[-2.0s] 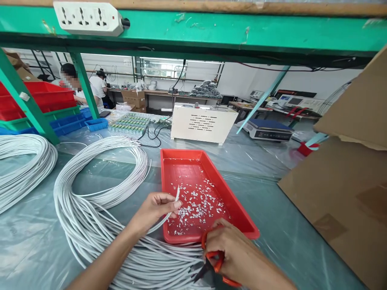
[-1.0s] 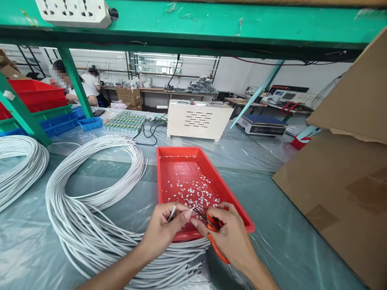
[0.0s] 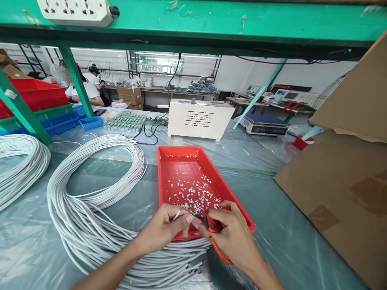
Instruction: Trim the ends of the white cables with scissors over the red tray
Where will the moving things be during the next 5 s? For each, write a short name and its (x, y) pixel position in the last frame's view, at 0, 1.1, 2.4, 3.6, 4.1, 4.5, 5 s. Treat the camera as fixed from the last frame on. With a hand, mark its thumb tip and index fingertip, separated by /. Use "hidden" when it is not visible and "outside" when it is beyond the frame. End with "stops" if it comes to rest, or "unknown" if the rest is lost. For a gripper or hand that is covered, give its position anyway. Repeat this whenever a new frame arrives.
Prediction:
orange-handled scissors: (212, 228) (208, 232) (217, 230) (215, 237) (217, 231) stops
single white cable: (179, 213) (183, 227) (181, 215) (186, 227) (183, 221) stops
left hand: (195, 216)/(191, 239) (186, 222)/(194, 220) (195, 213)/(198, 232) (203, 229)/(202, 233) (195, 220)/(196, 225) (190, 224)/(195, 222) (192, 221)/(195, 224)
right hand: (198, 221)/(220, 234) (193, 222)/(215, 235) (194, 221)/(193, 215) (192, 225)/(192, 226) (194, 219)/(191, 217) stops

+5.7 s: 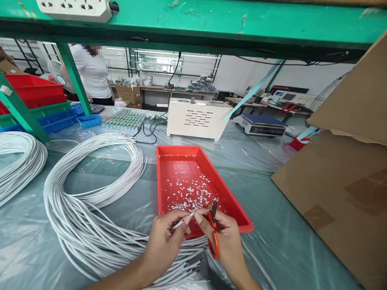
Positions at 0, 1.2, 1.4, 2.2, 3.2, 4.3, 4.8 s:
orange-handled scissors: (213, 227) (199, 240) (194, 246) (192, 247) (190, 246) (207, 239) (205, 254)
red tray: (194, 189) (194, 189) (194, 189) (194, 189) (194, 189) (194, 189) (195, 199)
single white cable: (183, 222) (151, 190) (151, 189) (153, 190) (153, 191) (150, 193) (150, 200)
left hand: (189, 218)/(196, 219) (168, 195)/(176, 208) (168, 195)/(176, 207) (170, 199)/(177, 210) (171, 198)/(178, 211) (172, 201)/(171, 216) (175, 205)/(172, 219)
right hand: (194, 216)/(194, 217) (191, 253)/(191, 257) (196, 243)/(192, 267) (194, 239)/(196, 271) (189, 242)/(190, 264) (188, 230)/(200, 239) (183, 234)/(195, 245)

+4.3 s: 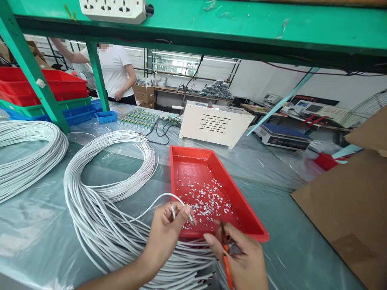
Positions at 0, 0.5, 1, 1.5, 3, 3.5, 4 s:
orange-handled scissors: (226, 251) (222, 268) (222, 253) (197, 258) hidden hidden (234, 236)
red tray: (209, 193) (213, 207) (208, 203) stops
single white cable: (168, 194) (168, 202) (174, 212) (172, 206) (163, 206) (187, 218) (196, 220)
left hand: (192, 206)/(189, 222) (194, 211)/(190, 224) (202, 220)/(200, 238) (202, 216)/(193, 230) (172, 192)/(176, 196) (195, 209)/(200, 220) (205, 215)/(207, 223)
right hand: (206, 238)/(217, 250) (198, 242)/(211, 256) (210, 236)/(206, 237) (204, 249)/(191, 242) unknown

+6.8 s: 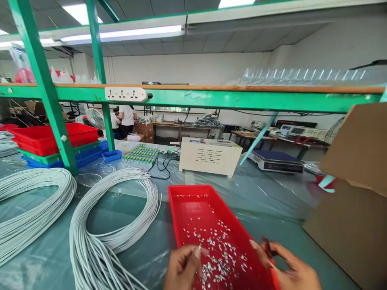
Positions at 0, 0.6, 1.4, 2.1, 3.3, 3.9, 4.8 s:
orange-handled scissors: (271, 263) outside outside outside outside outside outside
single white cable: (197, 253) (210, 267) (213, 276) (214, 275) (212, 275) (221, 282) (221, 279)
left hand: (201, 249)/(208, 256) (215, 265)/(222, 270) (221, 275)/outside (213, 283)/(220, 276) (219, 271)/(217, 283) (214, 287)/(223, 287) (216, 286)/(224, 285)
right hand: (255, 249)/(259, 253) (226, 276)/outside (225, 283)/outside (227, 288)/outside (223, 289)/outside (225, 288)/(222, 284) (225, 285)/(222, 280)

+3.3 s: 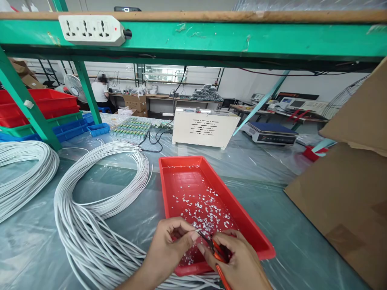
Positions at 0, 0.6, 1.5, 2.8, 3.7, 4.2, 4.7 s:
orange-handled scissors: (218, 253) (228, 257) (227, 260) (228, 230) (228, 231) (226, 233) (224, 236)
single white cable: (192, 234) (200, 239) (201, 237) (196, 261) hidden hidden hidden
bundle of white cables: (91, 214) (91, 214) (91, 214) (91, 214) (91, 214) (97, 213) (101, 217)
left hand: (199, 231)/(197, 240) (193, 244)/(202, 244) (195, 243)/(203, 242) (194, 258)/(198, 247) outside (140, 182)/(139, 176) (136, 188)/(133, 187)
right hand: (202, 243)/(224, 264) (204, 244)/(202, 240) (204, 241)/(202, 237) (220, 218)/(230, 235) (219, 222)/(233, 240) (219, 225)/(229, 240) (219, 230)/(225, 240)

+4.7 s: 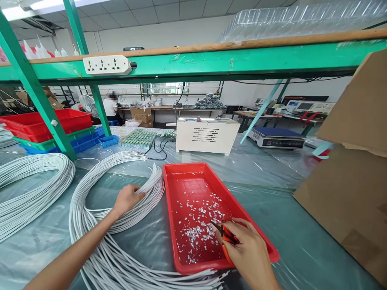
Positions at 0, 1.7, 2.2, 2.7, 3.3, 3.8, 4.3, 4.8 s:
orange-handled scissors: (225, 236) (226, 234) (223, 235) (221, 242) (220, 239) (221, 236) (217, 239) (213, 243)
bundle of white cables: (112, 219) (110, 219) (111, 216) (110, 217) (121, 242) (124, 240) (129, 234) (129, 234)
left hand: (143, 192)/(140, 192) (151, 198)/(149, 192) (155, 195)/(153, 190) (150, 190)/(148, 185) (166, 245)/(173, 209) (179, 215)/(179, 208) (195, 226)/(196, 235) (195, 229)/(198, 246)
right hand: (220, 231)/(226, 240) (219, 232)/(220, 232) (219, 231)/(226, 242) (216, 234)/(225, 249) (214, 233)/(224, 247) (217, 232)/(225, 244) (205, 231)/(222, 246) (202, 236)/(219, 251)

